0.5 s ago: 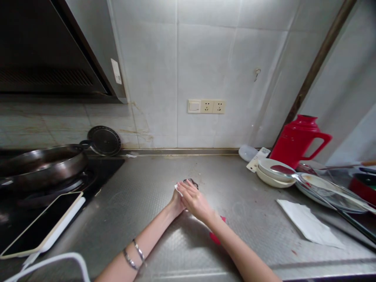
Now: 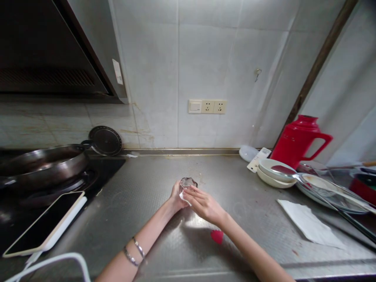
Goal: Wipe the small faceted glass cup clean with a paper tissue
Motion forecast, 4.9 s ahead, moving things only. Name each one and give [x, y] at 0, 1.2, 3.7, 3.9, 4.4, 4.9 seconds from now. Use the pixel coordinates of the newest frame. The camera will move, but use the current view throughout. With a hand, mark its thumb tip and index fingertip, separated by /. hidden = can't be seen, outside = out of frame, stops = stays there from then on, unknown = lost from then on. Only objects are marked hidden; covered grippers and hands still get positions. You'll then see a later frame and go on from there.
small faceted glass cup: hidden [189, 195] [187, 192] [188, 188] [186, 188] [184, 187]
small folded white paper tissue: [184, 197] [190, 184] [179, 182] [186, 177] [191, 182] [186, 190]
right hand: [191, 204]/[182, 197] [198, 191]/[189, 189] [187, 185]/[178, 182] [194, 181]/[184, 178] [199, 188]/[190, 185] [193, 198]/[183, 189]

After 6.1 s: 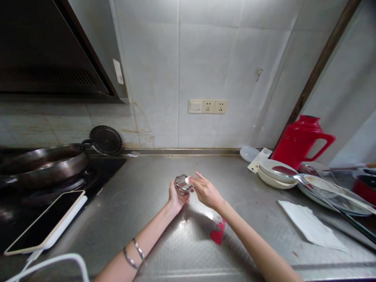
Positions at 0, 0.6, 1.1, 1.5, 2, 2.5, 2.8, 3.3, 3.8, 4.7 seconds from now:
small faceted glass cup: hidden [180, 185] [183, 192] [185, 184] [188, 188] [188, 190] [190, 184] [187, 183] [190, 184] [185, 184]
small folded white paper tissue: [188, 180] [181, 187] [177, 183] [194, 170] [197, 178] [197, 180] [199, 178] [194, 177] [196, 170] [186, 184]
right hand: [196, 187]/[187, 183] [189, 195]/[178, 187] [185, 189]/[177, 184] [201, 176]/[194, 172] [196, 178]/[194, 181] [193, 186]/[195, 186] [195, 180]/[196, 182] [189, 181]/[191, 186] [199, 171]/[194, 176] [193, 183]/[184, 185]

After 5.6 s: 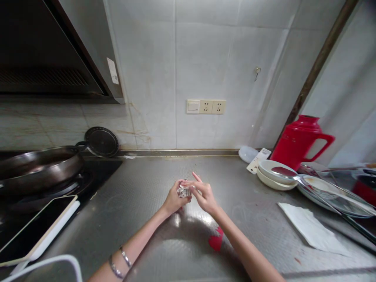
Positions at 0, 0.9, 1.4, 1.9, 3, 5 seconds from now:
small folded white paper tissue: [182, 190] [185, 180] [183, 182] [184, 183] [191, 175] [182, 192]
left hand: [192, 197]/[186, 183] [190, 191]/[186, 182] [193, 197]/[188, 183] [191, 192]/[184, 181] [186, 189]/[186, 183] [191, 199]/[180, 177]
right hand: [190, 188]/[182, 188] [192, 187]/[183, 184] [188, 186]/[180, 182] [187, 188]/[179, 189] [197, 174]/[190, 173] [186, 193]/[177, 189]

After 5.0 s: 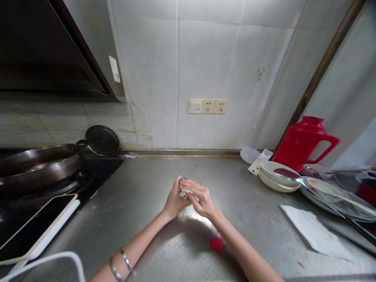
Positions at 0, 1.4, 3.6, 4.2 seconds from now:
small folded white paper tissue: [183, 193] [184, 190] [194, 183] [183, 192]
left hand: [192, 200]/[181, 177] [194, 197]/[183, 178] [194, 198]/[187, 182] [193, 198]/[191, 188]
right hand: [188, 194]/[178, 190] [192, 193]/[182, 191] [198, 181]/[190, 181] [188, 193]/[179, 188]

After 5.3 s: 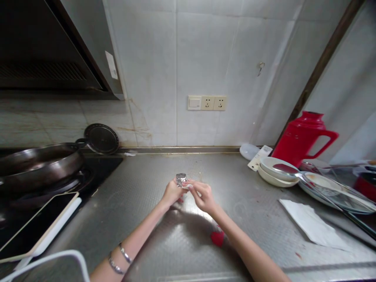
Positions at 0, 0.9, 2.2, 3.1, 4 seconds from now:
small faceted glass cup: [182, 181] [187, 182] [187, 186] hidden [189, 188]
small folded white paper tissue: [188, 186] [194, 172] [193, 175] [188, 181] [188, 181]
left hand: [192, 188]/[188, 184] [195, 195]/[181, 169] [194, 198]/[186, 176] unknown
right hand: [191, 186]/[183, 186] [188, 183]/[187, 173] [194, 177]/[187, 179] [191, 184]/[183, 182] [191, 182]/[183, 179]

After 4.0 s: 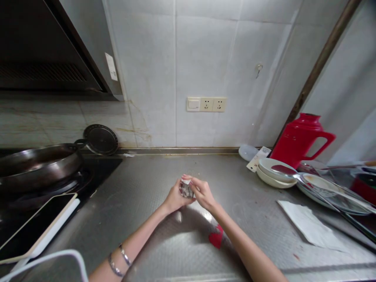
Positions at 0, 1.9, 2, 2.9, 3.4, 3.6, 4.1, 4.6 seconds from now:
small faceted glass cup: [187, 190] hidden hidden [182, 183] [185, 185] stops
small folded white paper tissue: [186, 182] [181, 187] [182, 188] [186, 180] [193, 173] [189, 174] stops
right hand: [189, 183]/[181, 180] [188, 190]/[178, 188] [187, 188]/[179, 190] [189, 184]/[183, 181] [196, 173]/[194, 178] [188, 182]/[185, 177] [187, 181]/[185, 178] [191, 175]/[186, 180]

